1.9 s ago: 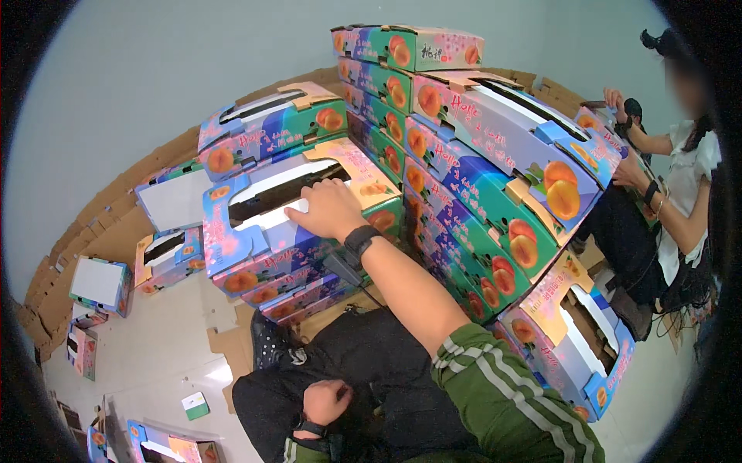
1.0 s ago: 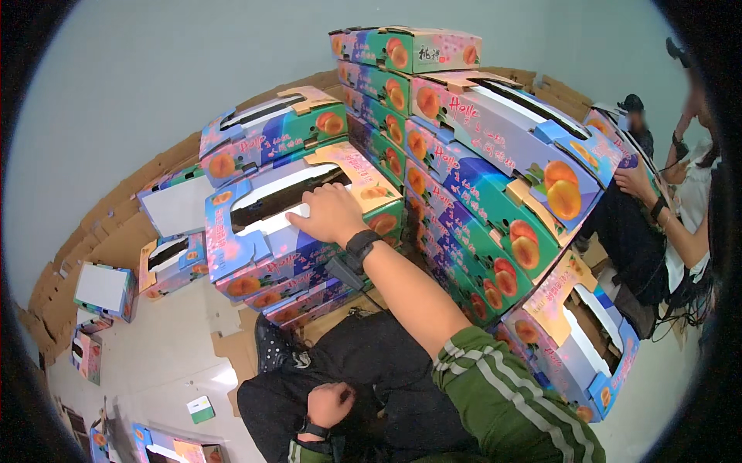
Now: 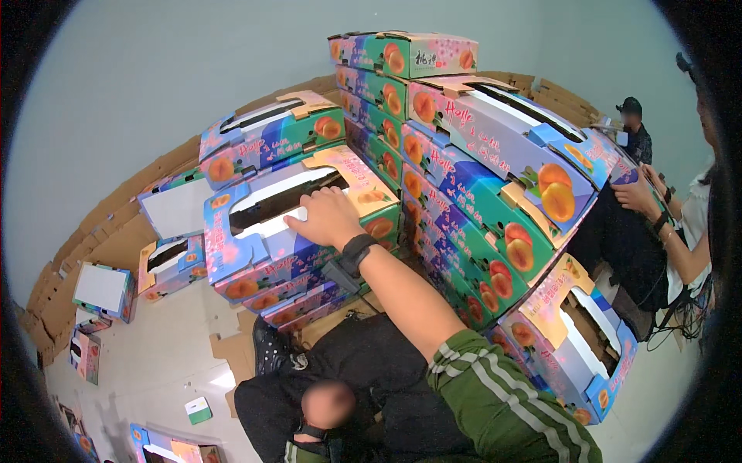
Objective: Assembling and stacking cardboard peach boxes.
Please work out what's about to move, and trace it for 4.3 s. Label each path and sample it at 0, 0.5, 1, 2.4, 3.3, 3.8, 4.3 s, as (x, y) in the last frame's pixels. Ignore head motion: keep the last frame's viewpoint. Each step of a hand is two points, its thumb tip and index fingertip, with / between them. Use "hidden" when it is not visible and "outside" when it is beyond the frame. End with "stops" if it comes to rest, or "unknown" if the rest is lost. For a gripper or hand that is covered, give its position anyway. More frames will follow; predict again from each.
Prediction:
peach-print cardboard box: (299, 215) (297, 232) (352, 329) (264, 367) (620, 53) (518, 87) (522, 90)
left hand: (349, 398)/(347, 395) (348, 396)/(346, 394) (348, 395)/(346, 390) (258, 440)/(267, 415) (363, 403)/(355, 396) (377, 406)/(372, 400) (374, 408)/(369, 401)
right hand: (290, 220)/(309, 209) (318, 270)/(329, 253) (360, 333)/(347, 315) (397, 360)/(407, 324) (697, 182)/(684, 143) (631, 93)/(599, 116) (612, 174)/(610, 195)

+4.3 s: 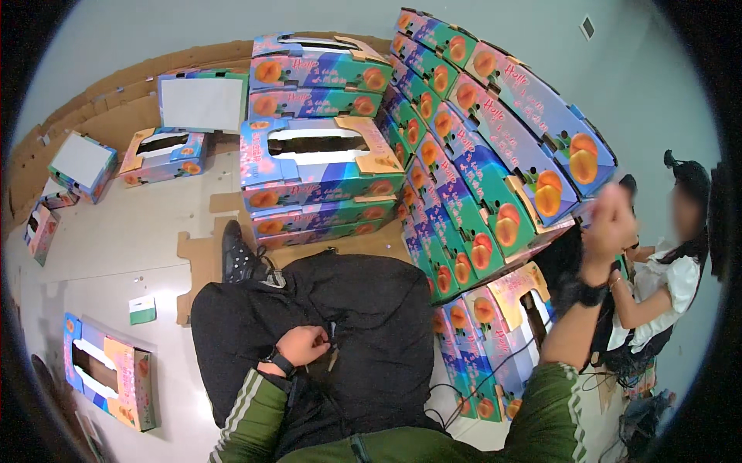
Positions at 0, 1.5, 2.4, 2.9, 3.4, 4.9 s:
peach-print cardboard box: (108, 373) (142, 338) (376, 287) (308, 290) (291, 317) (332, 334)
left hand: (327, 347)/(323, 340) (146, 364)/(122, 352) (315, 345)/(313, 327) (198, 335)/(144, 303) (218, 338)/(157, 327) (223, 326)/(205, 302)
right hand: (596, 189)/(589, 207) (294, 340)/(300, 330) (355, 333)/(350, 316) (408, 326)/(399, 281) (409, 341)/(408, 319) (359, 328)/(368, 266)

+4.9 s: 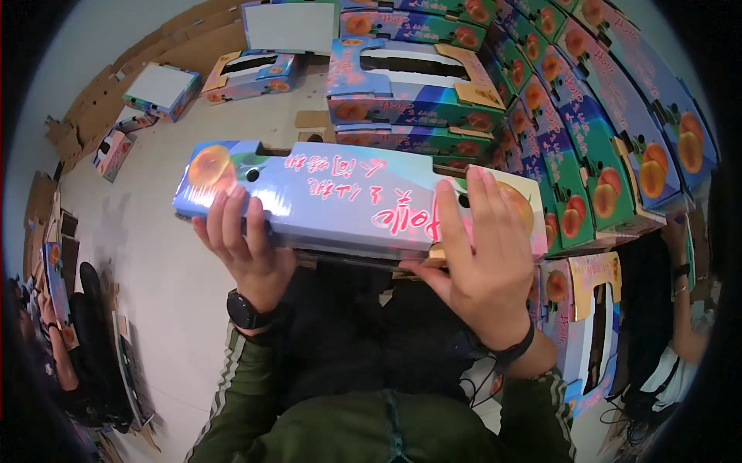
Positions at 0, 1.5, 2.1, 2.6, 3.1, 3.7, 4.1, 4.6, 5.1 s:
peach-print cardboard box: (359, 206) (362, 226) hidden hidden hidden hidden (378, 142) (314, 146) (301, 114)
left hand: (279, 228)/(259, 195) (380, 319)/(385, 254) (346, 253)/(338, 236) (349, 259)/(342, 246) (348, 262)/(342, 249) (348, 261)/(343, 249) (189, 246)/(223, 206) (199, 235)/(228, 215) (223, 222)/(232, 203)
right hand: (426, 259)/(451, 185) (444, 282)/(447, 264) unknown

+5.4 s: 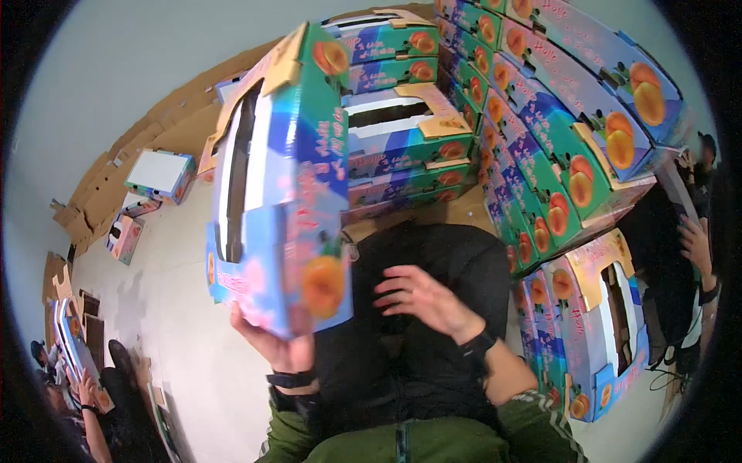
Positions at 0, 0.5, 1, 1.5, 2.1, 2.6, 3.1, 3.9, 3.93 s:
peach-print cardboard box: (281, 179) (364, 202) (392, 197) (398, 169) (417, 149) (392, 104) (384, 111) stops
left hand: (232, 306)/(252, 272) (310, 323)/(326, 286) (390, 278)/(390, 258) (407, 278)/(393, 238) (315, 237)/(286, 203) (283, 159)/(265, 149) (324, 161)/(301, 149) (268, 199)/(260, 188) (264, 198)/(256, 186)
right hand: (415, 291)/(388, 272) (456, 251)/(443, 246) (491, 251)/(479, 231) (495, 233)/(466, 227) (524, 164)/(500, 165) (511, 77)/(484, 80) (468, 106)/(478, 106) (455, 193)/(459, 196) (450, 205)/(454, 209)

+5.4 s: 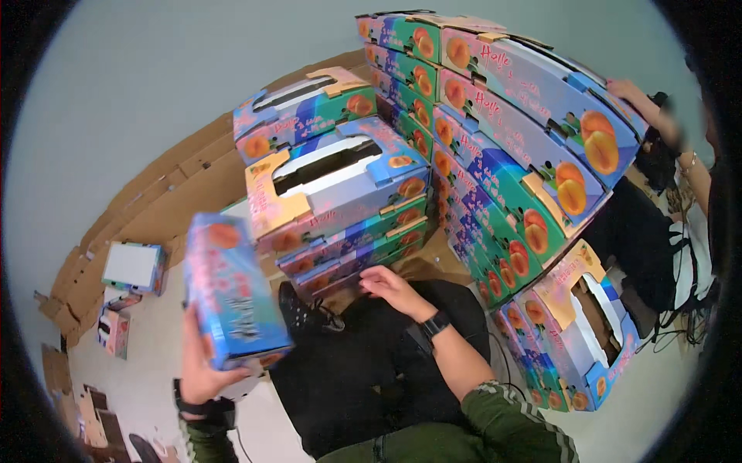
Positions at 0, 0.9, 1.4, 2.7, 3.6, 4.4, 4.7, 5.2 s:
peach-print cardboard box: (336, 185) (336, 185) (336, 185) (336, 185) (336, 185) (331, 184) (328, 236) (373, 200)
peach-print cardboard box: (234, 292) (355, 350) (350, 334) (346, 338) (333, 388) (316, 371) stops
left hand: (252, 369)/(205, 298) (438, 375)/(401, 329) (416, 341)/(391, 326) (417, 336)/(388, 332) (418, 413)/(387, 406) (425, 398)/(397, 396) (424, 399)/(398, 392) (422, 397)/(402, 385)
right hand: (372, 284)/(365, 277) (434, 330)/(427, 319) (434, 323)/(429, 318) (436, 327)/(431, 322) (417, 316)/(426, 302) (283, 242)/(294, 203) (349, 300)/(333, 259) (320, 228)/(344, 178)

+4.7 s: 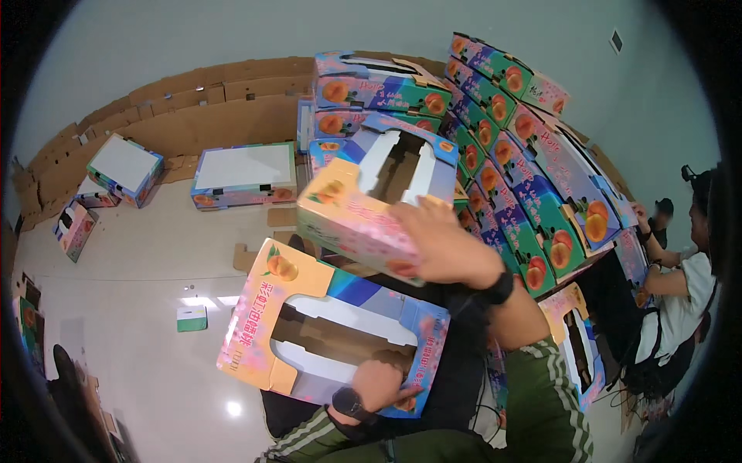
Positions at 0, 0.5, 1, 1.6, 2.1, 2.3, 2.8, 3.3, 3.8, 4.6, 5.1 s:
peach-print cardboard box: (383, 197) (426, 183) (410, 194) (376, 159) (388, 158) (392, 159) stops
peach-print cardboard box: (336, 330) (336, 331) (336, 330) (334, 336) stops
left hand: (419, 390)/(391, 380) (418, 388)/(396, 373) (420, 388)/(399, 374) (418, 392)/(388, 381) (415, 392)/(386, 380) (415, 394)/(386, 383) (408, 395)/(377, 384) (400, 399)/(369, 385) (399, 397)/(370, 383) (398, 396)/(369, 382) (391, 395)/(367, 382)
right hand: (396, 260)/(395, 213) (382, 185)/(413, 152) (420, 247)/(411, 180) (432, 186)/(397, 154) (430, 190)/(403, 152) (432, 187)/(406, 154) (434, 224)/(436, 210) (420, 209)/(419, 200) (414, 201)/(410, 202) (404, 230)/(402, 224) (393, 227)/(398, 219)

